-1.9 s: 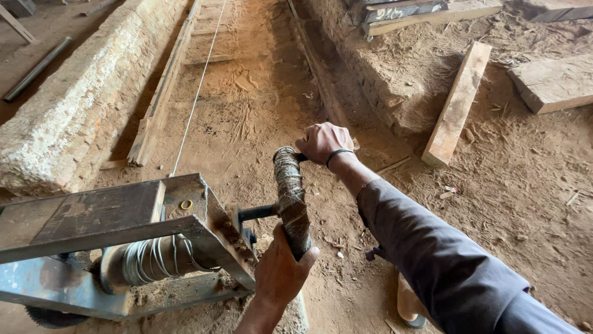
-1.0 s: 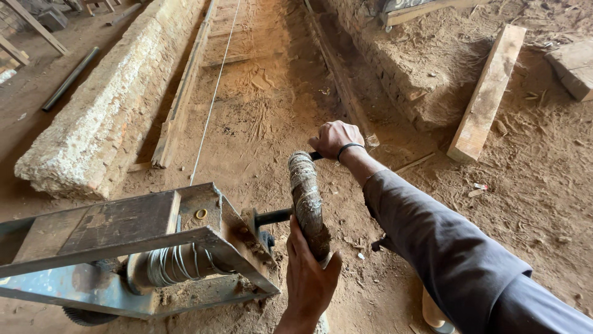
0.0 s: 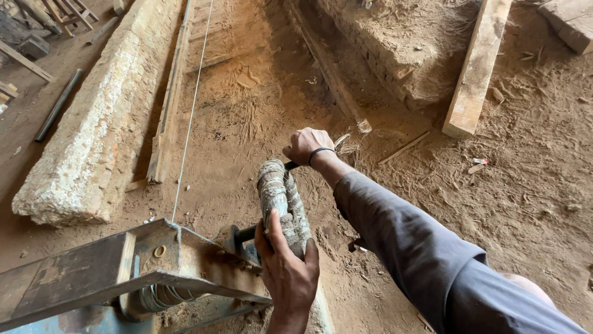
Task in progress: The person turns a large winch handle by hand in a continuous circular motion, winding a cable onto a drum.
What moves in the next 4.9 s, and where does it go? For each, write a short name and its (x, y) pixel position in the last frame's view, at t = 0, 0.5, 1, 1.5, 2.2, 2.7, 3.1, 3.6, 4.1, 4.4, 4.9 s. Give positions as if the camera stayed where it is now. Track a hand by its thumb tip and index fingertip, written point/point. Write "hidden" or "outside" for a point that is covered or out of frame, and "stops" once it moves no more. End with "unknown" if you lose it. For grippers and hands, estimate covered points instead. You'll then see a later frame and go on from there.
rope-wrapped winch handwheel with crank handle: (285, 215) (289, 222) (290, 228) (288, 230) (284, 223) (279, 219) (278, 217) (283, 221) (283, 222) (283, 223) (282, 229)
left hand: (311, 240)/(268, 211) (289, 206)/(264, 175) (277, 184)/(262, 162) (287, 169)/(273, 170) (277, 201)/(257, 176) (287, 230)/(259, 210) (290, 222)/(260, 204) (283, 204)/(252, 176) (273, 192)/(251, 164) (268, 183)/(248, 161) (267, 172)/(253, 162)
right hand: (287, 150)/(301, 152) (297, 161)/(307, 165) (299, 189)/(313, 192) (305, 205)/(317, 218) (305, 222)/(317, 228) (308, 230)/(315, 232) (311, 230)/(326, 242) (312, 243)/(329, 254) (312, 252)/(327, 260) (311, 254)/(328, 265) (307, 268)/(329, 272)

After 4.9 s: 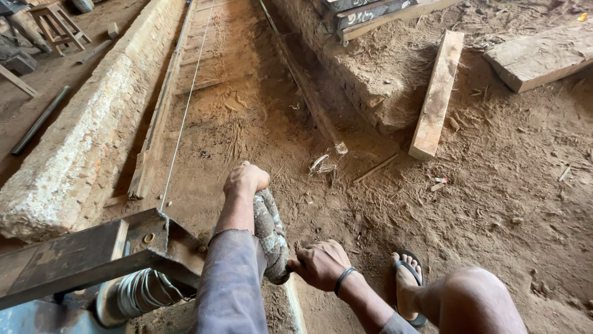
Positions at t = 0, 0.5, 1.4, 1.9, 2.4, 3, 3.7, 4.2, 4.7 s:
left hand: (256, 179)/(242, 171) (263, 183)/(257, 185) (263, 187)/(257, 191) (258, 169)/(253, 169) (259, 247)/(247, 240) (261, 251)/(275, 262) (256, 241)/(272, 248) (259, 239)/(268, 238) (269, 241)/(257, 227)
right hand: (289, 263)/(309, 268) (300, 268)/(298, 259) (273, 247)/(284, 241) (277, 234)/(289, 237) (265, 234)/(287, 226) (268, 212)/(291, 214) (267, 190)/(288, 192) (267, 181)/(289, 185) (265, 178)/(291, 178)

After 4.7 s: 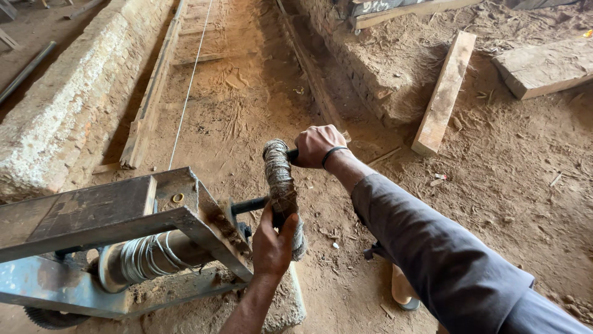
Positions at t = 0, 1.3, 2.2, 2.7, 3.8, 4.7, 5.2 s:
rope-wrapped winch handwheel with crank handle: (283, 199) (286, 199) (283, 202) (282, 210) (274, 219) (277, 210) (277, 201)
left hand: (295, 214)/(276, 201) (320, 233)/(280, 204) (300, 199)/(266, 166) (290, 181)/(264, 150) (281, 165)/(265, 157) (272, 169)/(261, 152) (279, 180)/(261, 157)
right hand: (288, 153)/(312, 156) (285, 157)/(304, 151) (291, 172)/(302, 165) (291, 182)/(306, 177) (290, 205)/(307, 211) (299, 224)/(308, 223) (305, 237)/(309, 234)

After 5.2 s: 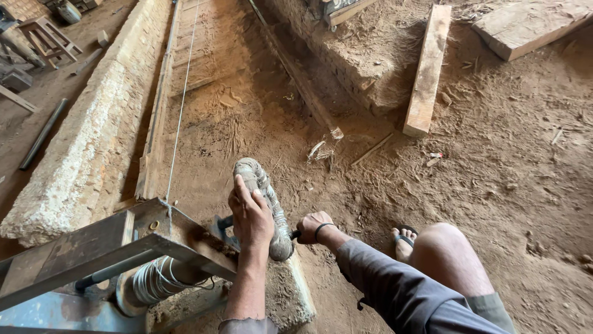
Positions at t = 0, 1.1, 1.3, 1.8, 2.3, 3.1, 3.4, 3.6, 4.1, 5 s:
left hand: (255, 191)/(236, 173) (260, 184)/(238, 160) (254, 184)/(237, 158) (251, 173)/(237, 157) (254, 172)/(249, 172) (262, 176)/(259, 179) (261, 173)/(256, 176) (250, 161)/(248, 162) (263, 267)/(247, 244) (279, 234)/(284, 240)
right hand: (302, 238)/(307, 235) (307, 248)/(310, 245) (307, 248)/(310, 246) (303, 244)/(310, 246) (303, 242)/(308, 244) (275, 231)/(283, 218) (272, 218)/(285, 216) (271, 221)/(281, 214) (265, 204)/(280, 202) (259, 183)/(285, 183)

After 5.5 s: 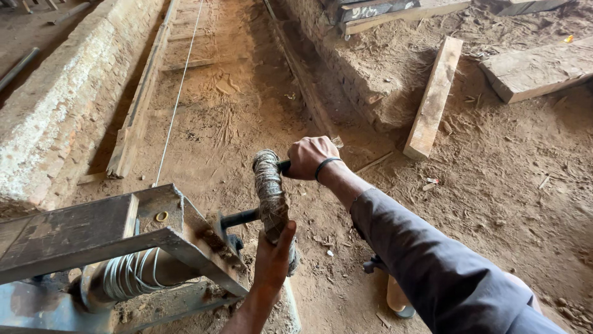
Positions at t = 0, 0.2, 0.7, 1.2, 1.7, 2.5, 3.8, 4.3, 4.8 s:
rope-wrapped winch handwheel with crank handle: (274, 210) (275, 205) (277, 202) (280, 203) (282, 208) (276, 209) (276, 220) (275, 224) (275, 216)
left hand: (292, 226)/(286, 233) (300, 228)/(279, 223) (305, 237)/(272, 215) (308, 225)/(264, 203) (314, 243)/(269, 208) (306, 219)/(267, 179) (273, 171)/(258, 156) (277, 161)/(261, 163) (289, 188)/(262, 160)
right hand: (283, 164)/(307, 168) (281, 164)/(305, 163) (280, 161)/(302, 157) (281, 162)/(303, 159) (286, 174)/(301, 165) (284, 183)/(299, 177) (293, 214)/(308, 219) (297, 227)/(308, 230) (295, 233)/(308, 234)

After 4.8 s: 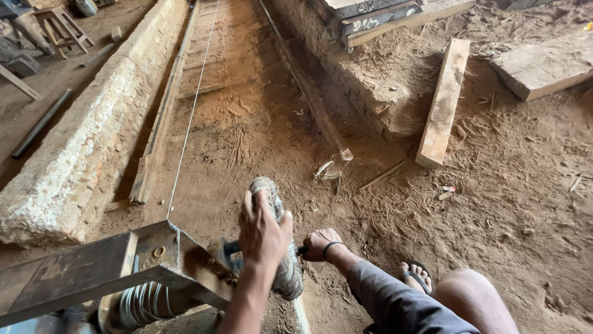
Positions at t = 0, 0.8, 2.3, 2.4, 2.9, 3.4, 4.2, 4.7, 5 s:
left hand: (285, 211)/(256, 185) (289, 240)/(256, 216) (262, 196)/(249, 179) (261, 196)/(250, 181) (262, 192)/(256, 192) (269, 191)/(263, 193) (274, 189)/(268, 190) (269, 180)/(263, 179) (262, 192)/(247, 173)
right hand: (301, 253)/(314, 253) (304, 266)/(316, 266) (311, 278)/(313, 276) (312, 278)/(313, 274) (312, 276)/(317, 275) (299, 281)/(304, 266) (287, 259)/(303, 250) (285, 238)/(298, 238) (279, 220)/(295, 221)

